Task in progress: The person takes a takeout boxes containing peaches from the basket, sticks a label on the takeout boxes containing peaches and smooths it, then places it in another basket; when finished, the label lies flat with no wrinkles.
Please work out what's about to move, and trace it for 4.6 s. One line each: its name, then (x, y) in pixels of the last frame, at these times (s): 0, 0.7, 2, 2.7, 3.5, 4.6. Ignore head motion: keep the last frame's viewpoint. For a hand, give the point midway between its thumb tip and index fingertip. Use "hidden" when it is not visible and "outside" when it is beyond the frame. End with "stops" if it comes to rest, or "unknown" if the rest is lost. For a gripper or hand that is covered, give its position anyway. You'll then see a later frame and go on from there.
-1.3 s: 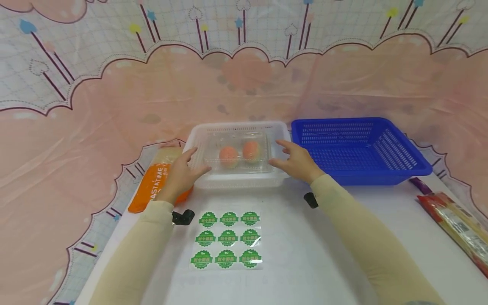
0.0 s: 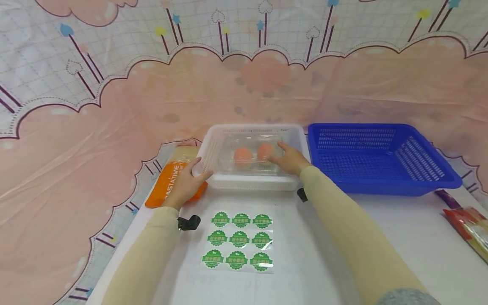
clear takeout box with two peaches: (252, 153) (251, 154) (249, 155) (258, 144) (278, 152) (302, 177)
right hand: (268, 149) (266, 149) (264, 148) (282, 136) (308, 142) (335, 169)

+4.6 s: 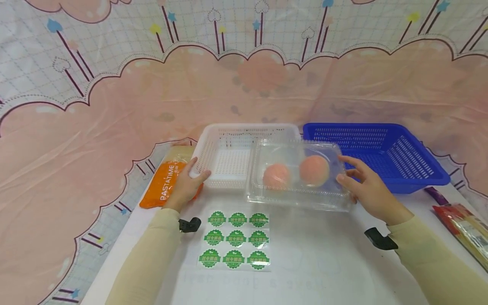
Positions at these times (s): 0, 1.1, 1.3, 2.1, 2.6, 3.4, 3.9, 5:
clear takeout box with two peaches: (300, 175) (324, 209) (324, 213) (323, 219) (324, 216) stops
right hand: (331, 166) (360, 197) (359, 201) (352, 209) (352, 206) (352, 203) (352, 203) (356, 203)

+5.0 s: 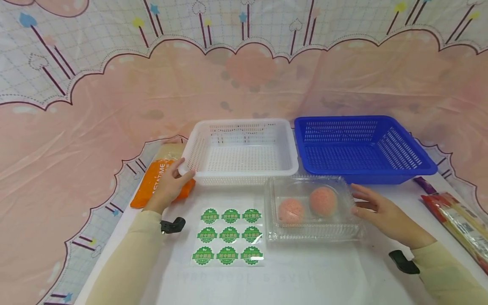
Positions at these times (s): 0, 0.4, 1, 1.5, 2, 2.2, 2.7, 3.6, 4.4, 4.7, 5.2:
left hand: (184, 164) (180, 167) (179, 181) (186, 195) (191, 204) (194, 206) (198, 208) (203, 207) (206, 211) (208, 212) (210, 214)
right hand: (346, 195) (347, 192) (323, 187) (304, 190) (289, 195) (284, 198) (275, 204) stops

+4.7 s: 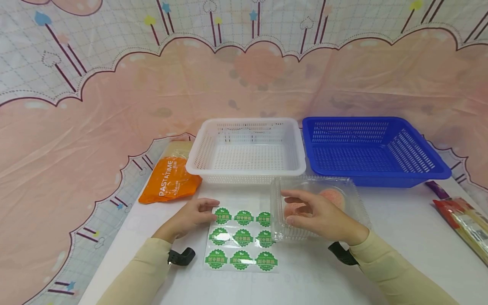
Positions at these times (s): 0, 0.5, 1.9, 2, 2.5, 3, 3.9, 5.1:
sheet of green labels: (242, 238) (243, 239) (237, 229) (237, 228) (233, 224) stops
round green label: (222, 216) (222, 217) (216, 205) (216, 205) (212, 201) stops
left hand: (214, 210) (216, 212) (213, 204) (213, 203) (209, 198) stops
right hand: (279, 205) (279, 205) (272, 206) (271, 206) (264, 205) (254, 207) (232, 205) (213, 206)

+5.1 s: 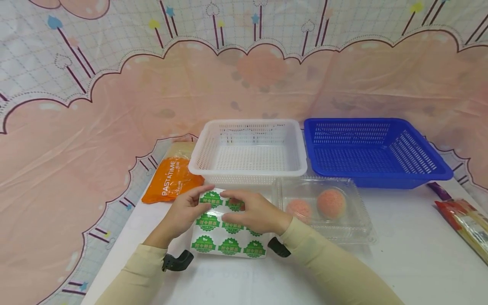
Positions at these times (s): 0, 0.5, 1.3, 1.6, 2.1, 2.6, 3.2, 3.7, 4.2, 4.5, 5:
round green label: (210, 200) (213, 200) (213, 201) (213, 201) (215, 200) (214, 202) (222, 206) (240, 201) (261, 191) (273, 188) (296, 186)
right hand: (215, 205) (214, 206) (212, 209) (212, 208) (213, 205) (213, 206) (218, 207) (236, 202) (259, 195) (270, 191) (293, 188)

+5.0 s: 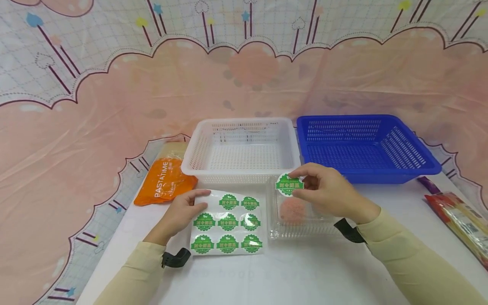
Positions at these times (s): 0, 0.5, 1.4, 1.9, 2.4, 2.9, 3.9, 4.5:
round green label: (289, 185) (305, 184) (321, 190) (317, 194) (312, 195) stops
right hand: (286, 186) (302, 186) (316, 191) (313, 194) (307, 195) stops

